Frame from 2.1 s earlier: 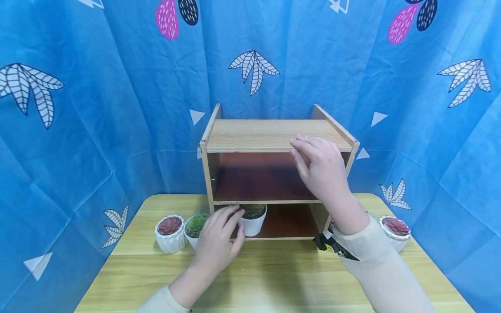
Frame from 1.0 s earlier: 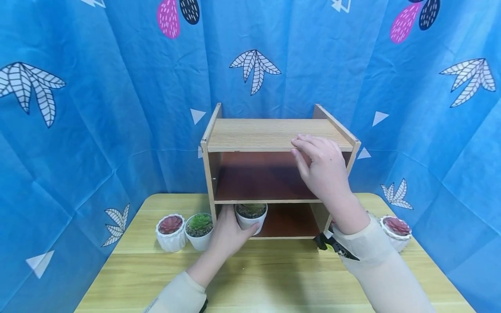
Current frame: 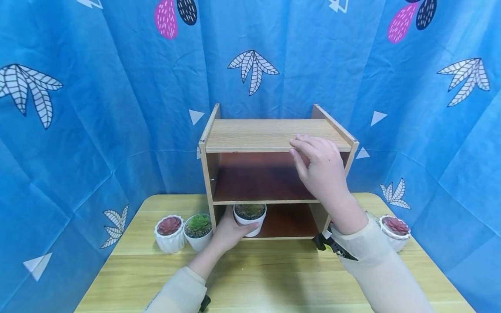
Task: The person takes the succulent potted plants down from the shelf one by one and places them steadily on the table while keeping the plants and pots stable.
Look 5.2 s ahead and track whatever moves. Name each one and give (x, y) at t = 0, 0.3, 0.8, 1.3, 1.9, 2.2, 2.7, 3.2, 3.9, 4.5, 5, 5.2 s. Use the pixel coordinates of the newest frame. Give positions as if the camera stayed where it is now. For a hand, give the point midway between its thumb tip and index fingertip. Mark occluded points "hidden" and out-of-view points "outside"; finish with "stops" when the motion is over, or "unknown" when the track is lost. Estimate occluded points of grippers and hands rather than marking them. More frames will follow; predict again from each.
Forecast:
white pot with yellow-green succulent: (250, 218) (250, 220) (248, 224) (244, 228) (235, 237) (228, 240) (213, 240) (195, 234) (171, 226) (148, 217) (133, 217) (132, 217)
left hand: (244, 211) (244, 213) (243, 220) (240, 226) (230, 236) (224, 239) (208, 239) (191, 234) (166, 224) (141, 215) (127, 215) (125, 216)

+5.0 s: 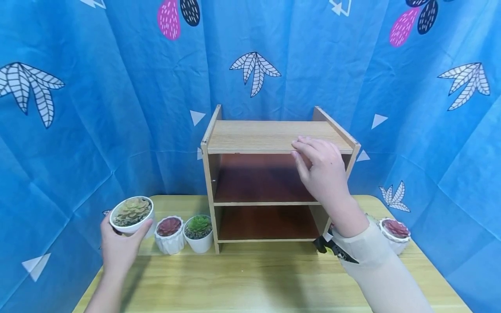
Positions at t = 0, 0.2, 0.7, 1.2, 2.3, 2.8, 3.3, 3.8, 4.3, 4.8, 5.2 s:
white pot with yellow-green succulent: (133, 217) (132, 218) (133, 221) (132, 224) (139, 233) stops
left hand: (127, 216) (125, 217) (127, 218) (123, 221) (129, 228) stops

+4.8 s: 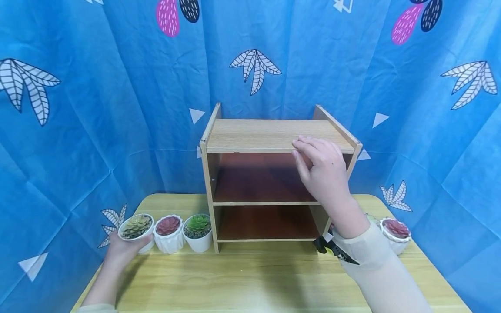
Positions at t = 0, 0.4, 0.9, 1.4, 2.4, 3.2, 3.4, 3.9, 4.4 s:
left hand: (131, 233) (125, 231) (132, 222) (144, 208) (181, 197) (212, 197) (218, 198) (230, 194) unknown

